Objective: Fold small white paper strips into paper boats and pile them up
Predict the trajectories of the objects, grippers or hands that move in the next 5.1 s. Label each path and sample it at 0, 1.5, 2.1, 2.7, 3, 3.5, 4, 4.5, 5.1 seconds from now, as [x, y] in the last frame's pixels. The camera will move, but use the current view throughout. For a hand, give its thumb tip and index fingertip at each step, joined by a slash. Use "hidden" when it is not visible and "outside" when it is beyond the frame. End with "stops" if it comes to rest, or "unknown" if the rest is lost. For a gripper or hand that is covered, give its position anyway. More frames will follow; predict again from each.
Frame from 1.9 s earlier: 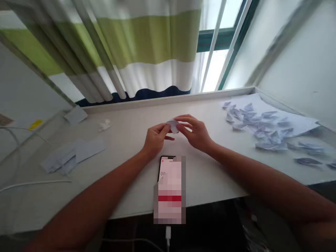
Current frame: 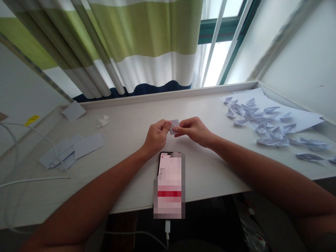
left hand: [175, 120]/[172, 133] [182, 128]/[180, 125] [182, 128]/[179, 128] [173, 123]/[174, 122] [174, 122]/[173, 116] [174, 120]/[171, 122] [177, 125]/[170, 125] [175, 124]/[167, 122] [177, 126]/[169, 126]
right hand: [172, 131]/[177, 135] [173, 126]/[178, 125] [172, 126]/[184, 129] [177, 122]/[175, 125] [176, 124]/[180, 124] [173, 124]/[174, 125] [173, 127]/[177, 126] [173, 135]/[171, 133] [174, 138]/[173, 135]

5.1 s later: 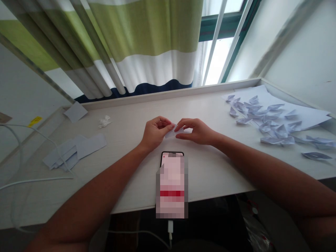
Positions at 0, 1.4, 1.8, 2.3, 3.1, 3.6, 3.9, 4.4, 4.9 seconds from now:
small white folded paper: [175, 130] [177, 126] [176, 122] [175, 119] [174, 123] stops
left hand: [178, 125]/[171, 125] [181, 129]/[175, 123] [177, 122]/[173, 124] [176, 121]/[170, 119] [179, 122]/[175, 124] [181, 125]/[178, 126] [182, 128]/[178, 131] [180, 122]/[171, 122] [180, 124]/[174, 125]
right hand: [175, 138]/[175, 134] [174, 126]/[180, 126] [177, 121]/[177, 124] [178, 120]/[180, 122] [175, 123]/[178, 125] [176, 123]/[179, 127] [175, 123]/[181, 128] [175, 122]/[179, 123] [176, 123]/[177, 125]

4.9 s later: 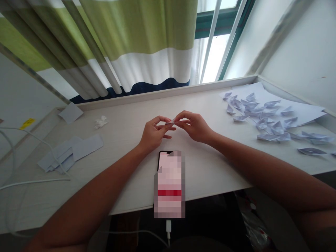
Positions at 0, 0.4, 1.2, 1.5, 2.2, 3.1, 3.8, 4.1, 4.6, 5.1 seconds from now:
small white folded paper: [171, 123] [171, 122] [170, 124] [171, 116] [173, 120] [175, 121] [174, 116] [173, 118] [172, 123] [174, 121]
left hand: [177, 123]/[171, 124] [177, 125]/[171, 119] [174, 125]/[169, 119] [170, 120]/[161, 117] [173, 121]/[169, 122] [171, 122]/[170, 124] [171, 121]/[167, 119] [169, 123]/[170, 125] [175, 129]/[171, 125] [176, 127]/[173, 127]
right hand: [173, 122]/[174, 124] [173, 122]/[176, 117] [171, 128]/[175, 129] [173, 119]/[176, 121] [173, 122]/[171, 124] [171, 124]/[174, 125] [175, 118]/[176, 122] [176, 117]/[177, 117] [174, 121]/[176, 120] [172, 125]/[174, 122]

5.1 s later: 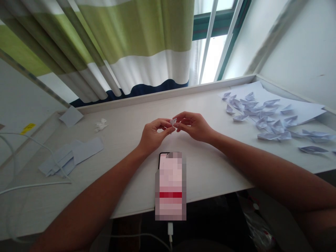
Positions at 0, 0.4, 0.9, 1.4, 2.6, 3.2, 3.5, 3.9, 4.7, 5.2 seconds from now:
left hand: [176, 128]/[173, 128] [176, 128]/[172, 123] [176, 128]/[173, 123] [172, 125]/[173, 124] [179, 127]/[176, 129] [176, 124]/[174, 124] [172, 121]/[174, 124] [177, 126]/[169, 120] [176, 122]/[170, 119] [174, 122]/[171, 125]

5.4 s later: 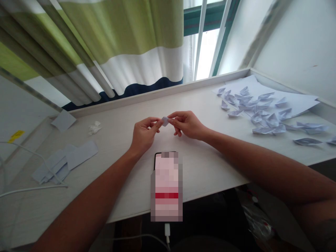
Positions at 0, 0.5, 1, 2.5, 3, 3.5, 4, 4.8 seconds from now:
small white folded paper: [165, 121] [166, 123] [166, 126] [169, 129] [170, 132] [170, 133] [171, 130] [168, 124]
left hand: [167, 121]/[163, 122] [167, 122]/[164, 120] [166, 124]/[165, 123] [171, 131]/[165, 126] [172, 132]/[167, 128] [175, 134]/[169, 134] [176, 128]/[168, 131] [173, 126]/[168, 127]
right hand: [164, 121]/[165, 122] [166, 123]/[167, 121] [169, 125]/[168, 124] [165, 126]/[170, 131] [166, 130]/[170, 132] [166, 132]/[171, 135] [164, 128]/[170, 130] [164, 125]/[166, 125]

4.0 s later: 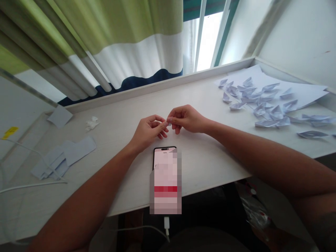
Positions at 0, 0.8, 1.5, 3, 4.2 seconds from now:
small white folded paper: [169, 124] [166, 118] stops
left hand: [175, 122]/[167, 125] [171, 120]/[167, 122] [166, 117]/[163, 115] [160, 110]/[159, 114] [168, 118]/[160, 113]
right hand: [162, 122]/[169, 124] [162, 119]/[164, 119] [167, 117]/[162, 120] [165, 108]/[171, 112] [162, 117]/[165, 119]

